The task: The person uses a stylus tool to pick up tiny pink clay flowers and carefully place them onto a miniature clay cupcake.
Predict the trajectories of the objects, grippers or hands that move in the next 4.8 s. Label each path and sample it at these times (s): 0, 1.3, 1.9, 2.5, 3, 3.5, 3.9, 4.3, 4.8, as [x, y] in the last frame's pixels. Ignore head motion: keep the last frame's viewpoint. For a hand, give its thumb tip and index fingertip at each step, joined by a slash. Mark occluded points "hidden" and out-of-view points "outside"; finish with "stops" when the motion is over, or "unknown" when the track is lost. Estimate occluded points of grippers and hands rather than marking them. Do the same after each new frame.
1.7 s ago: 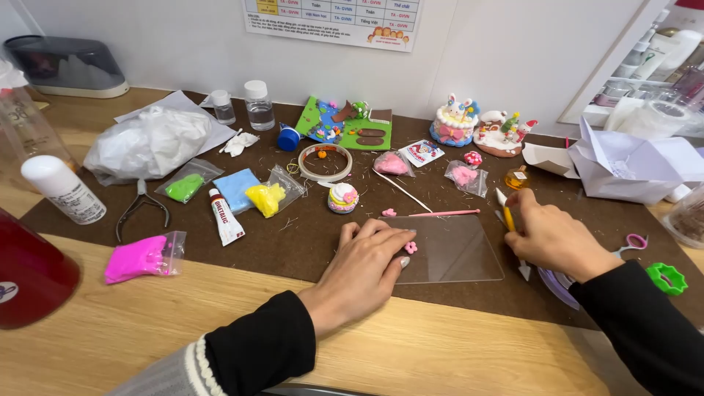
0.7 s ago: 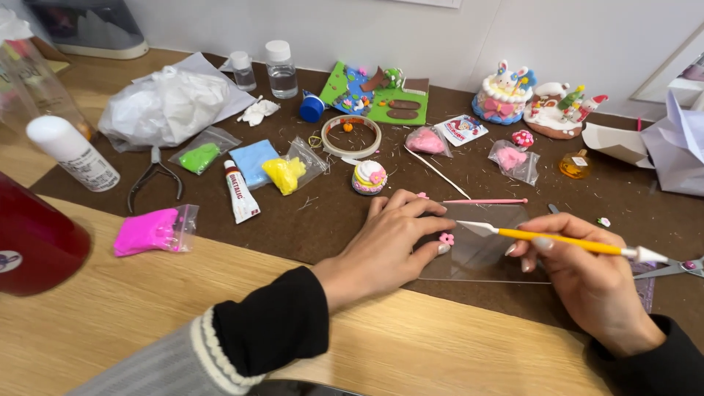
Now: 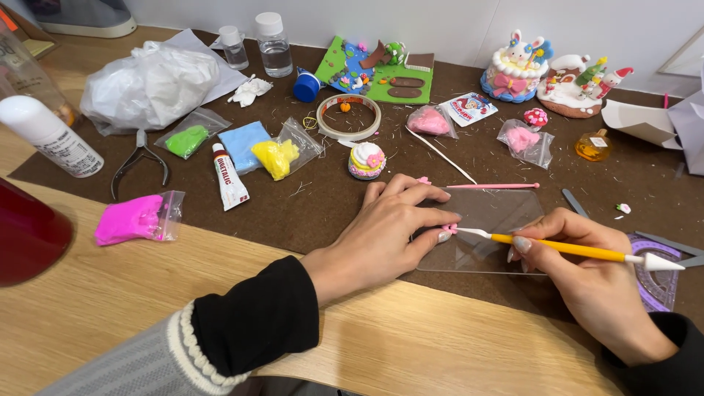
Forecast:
yellow sculpting tool with white tips: [565, 249] [572, 219] [565, 232] [562, 244] [569, 240] [575, 246] [548, 288] stops
left hand: [446, 231]/[461, 223] [443, 235]/[447, 224] [439, 239]/[449, 224] [442, 237]/[457, 223] [444, 240]/[447, 213] [441, 238]/[455, 219] [446, 238]/[451, 224] stops
right hand: [518, 242]/[519, 249] [536, 221]/[522, 210] [506, 232]/[506, 230] [502, 231]/[511, 248] [512, 228]/[522, 242] [517, 239]/[520, 246] [492, 258]/[505, 268] stops

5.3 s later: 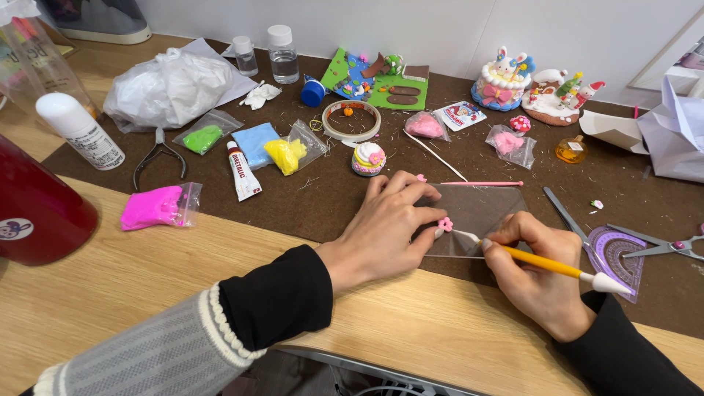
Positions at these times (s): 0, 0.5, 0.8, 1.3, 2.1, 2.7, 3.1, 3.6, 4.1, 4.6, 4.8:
yellow sculpting tool with white tips: [538, 261] [537, 261] [534, 263] [533, 265] [544, 249] [539, 268] [535, 269] [546, 271] [497, 233] [496, 239] [499, 241]
left hand: [439, 228]/[445, 220] [430, 227]/[451, 217] [432, 227]/[451, 219] [445, 231]/[448, 212] [433, 223]/[451, 219] [434, 226]/[454, 220] [436, 225]/[455, 220] [436, 226]/[454, 220] [438, 226]/[446, 219] [437, 215]/[446, 211] [441, 212]/[451, 204]
right hand: [489, 239]/[501, 253] [483, 235]/[494, 249] [483, 239]/[492, 250] [484, 241]/[492, 249] [494, 232]/[500, 244] [488, 243]/[497, 250] [485, 243]/[494, 253] [494, 240]/[502, 248] [458, 245]/[449, 209] [458, 238]/[451, 222] [458, 237]/[454, 221]

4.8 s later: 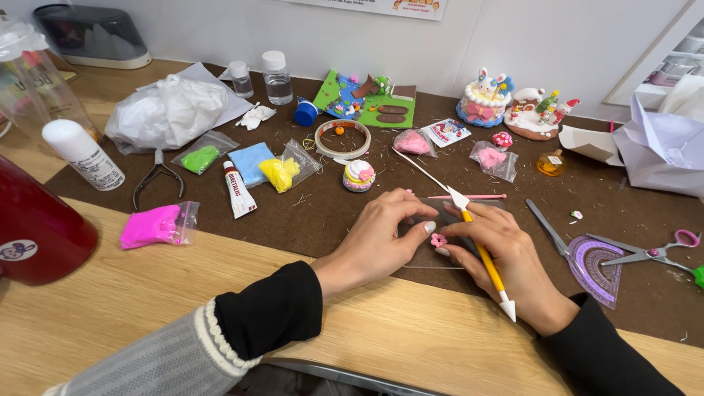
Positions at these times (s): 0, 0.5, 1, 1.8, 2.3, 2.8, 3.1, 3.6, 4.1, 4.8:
yellow sculpting tool with white tips: [483, 252] [496, 249] [490, 252] [522, 237] stops
pink clay flower: [438, 240] [443, 243] [447, 249] [459, 220] stops
left hand: [427, 226]/[436, 218] [436, 235]/[449, 220] [434, 228]/[443, 220] [459, 228]/[461, 224] [459, 225]/[465, 226] [453, 219]/[461, 228] [455, 225]/[459, 227] [457, 234]/[457, 231] [457, 230]/[460, 228] [460, 225]/[461, 225]
right hand: [445, 249]/[440, 234] [454, 244]/[450, 223] [449, 255]/[446, 245] [463, 211]/[458, 210] [457, 213]/[453, 215] [462, 211]/[450, 210] [459, 213]/[452, 213] [462, 213]/[455, 217] stops

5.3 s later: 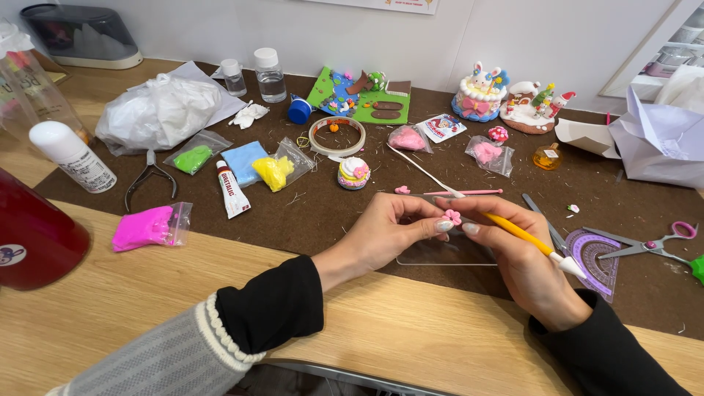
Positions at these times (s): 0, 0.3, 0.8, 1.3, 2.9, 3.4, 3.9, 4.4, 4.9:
yellow sculpting tool with white tips: [519, 233] [504, 241] [500, 241] [494, 243] [536, 249] stops
left hand: [450, 224]/[454, 221] [448, 223]/[452, 219] [450, 231]/[452, 223] [449, 223]/[451, 225] outside unknown
right hand: [461, 225]/[448, 195] [444, 240]/[443, 203] [449, 233]/[447, 208] [442, 239]/[442, 209] [506, 230]/[503, 218] [500, 230]/[499, 217] [502, 228]/[497, 213] [503, 229]/[501, 217] [508, 230]/[505, 220]

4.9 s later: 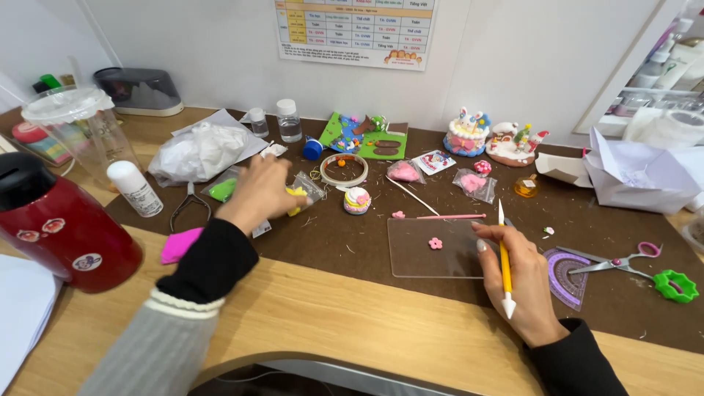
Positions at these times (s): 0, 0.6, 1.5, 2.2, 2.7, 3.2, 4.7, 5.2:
yellow sculpting tool with white tips: [505, 263] [444, 205] [425, 217] [431, 221] [501, 244] [459, 240] [417, 240] [509, 263]
bag of yellow clay: [299, 196] [344, 182] [368, 202] [372, 207] [366, 197] [383, 222] [367, 241] [290, 204]
left hand: [310, 203]/[288, 164] [347, 198]/[355, 152] [373, 213]/[383, 181] [376, 218]/[388, 186] [371, 209]/[378, 173] [398, 232]/[401, 191] [392, 213]/[382, 225] [301, 175]/[288, 157]
right hand: [483, 246]/[481, 238] [409, 187]/[395, 180] [394, 214]/[387, 205] [397, 215]/[391, 215] [473, 237]/[470, 232] [414, 236]/[416, 228] [388, 227]/[397, 235] [491, 258]/[480, 242]

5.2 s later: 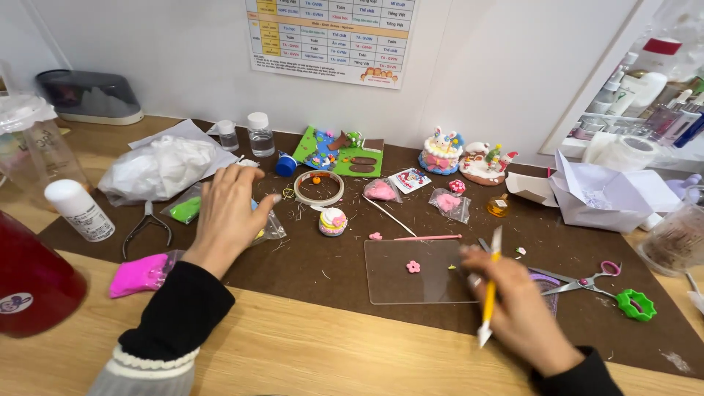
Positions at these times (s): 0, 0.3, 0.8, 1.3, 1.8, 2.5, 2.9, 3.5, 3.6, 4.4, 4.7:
yellow sculpting tool with white tips: [491, 289] [476, 310] [477, 305] [464, 260] [468, 266] [456, 269] [469, 257] [456, 269] [454, 269] [424, 295] [453, 274]
tiny piece of yellow clay: [452, 267] [447, 264] [438, 258] [429, 251] [427, 251] [422, 255] [414, 272] [402, 299] [402, 299] [400, 298] hidden
left hand: [276, 196]/[261, 177] [392, 262]/[382, 261] [418, 258]/[411, 261] [424, 247]/[432, 264] [418, 254]/[421, 255] [420, 256]/[424, 263] [413, 260]/[419, 255] [418, 268]/[423, 270] [417, 269]/[423, 270] [391, 246]/[401, 246] [394, 249]/[400, 255]
right hand: [473, 284]/[461, 268] [455, 303]/[448, 288] [459, 293]/[455, 286] [427, 254]/[441, 237] [434, 252]/[446, 244] [430, 259]/[434, 254] [453, 251]/[455, 242] [434, 270]/[439, 255] [434, 271]/[440, 256] [409, 299]/[412, 290] [433, 275]/[439, 265]

